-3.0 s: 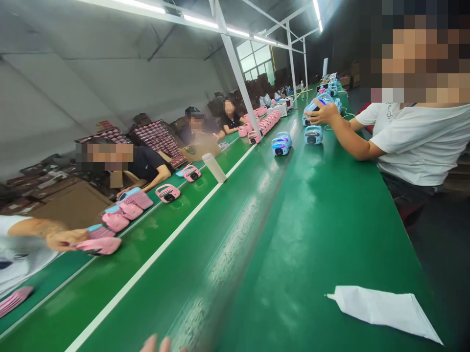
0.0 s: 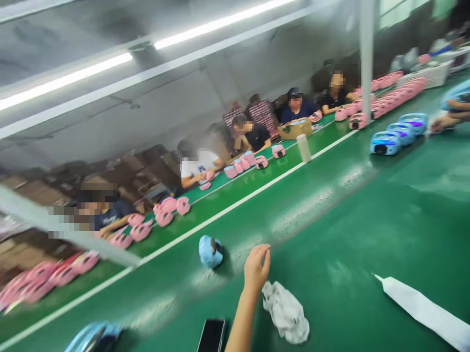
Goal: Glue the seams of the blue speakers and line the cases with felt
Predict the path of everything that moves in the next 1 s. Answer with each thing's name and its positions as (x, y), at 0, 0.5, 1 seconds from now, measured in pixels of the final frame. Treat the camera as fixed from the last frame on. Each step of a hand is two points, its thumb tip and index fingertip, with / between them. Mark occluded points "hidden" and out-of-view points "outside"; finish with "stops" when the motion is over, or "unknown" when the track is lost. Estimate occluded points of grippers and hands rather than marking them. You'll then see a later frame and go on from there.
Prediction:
left hand: (268, 252)/(271, 248) (247, 298)/(250, 296) (253, 296)/(256, 296)

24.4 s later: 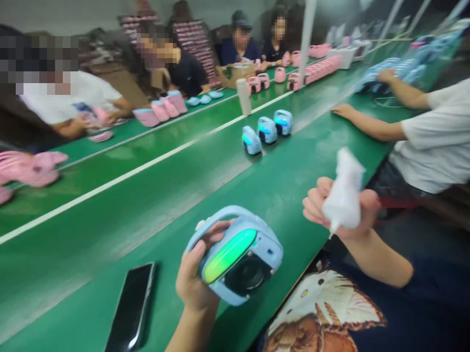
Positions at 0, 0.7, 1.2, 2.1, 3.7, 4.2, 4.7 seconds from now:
white glue tube: (344, 194) (361, 242) (354, 241) (334, 242) hidden hidden (292, 310)
light blue speaker with handle: (236, 256) (216, 286) (221, 283) (222, 283) (222, 247) (219, 252) (220, 254)
left hand: (186, 255)/(206, 250) (164, 270)/(187, 265) (174, 269)/(192, 266) (180, 263)/(195, 263) (197, 254)/(207, 262) (197, 260)/(210, 250) (186, 255)/(198, 256)
right hand: (344, 198)/(312, 200) (309, 281)/(278, 238) (307, 285)/(281, 249) (315, 259)/(280, 253) unknown

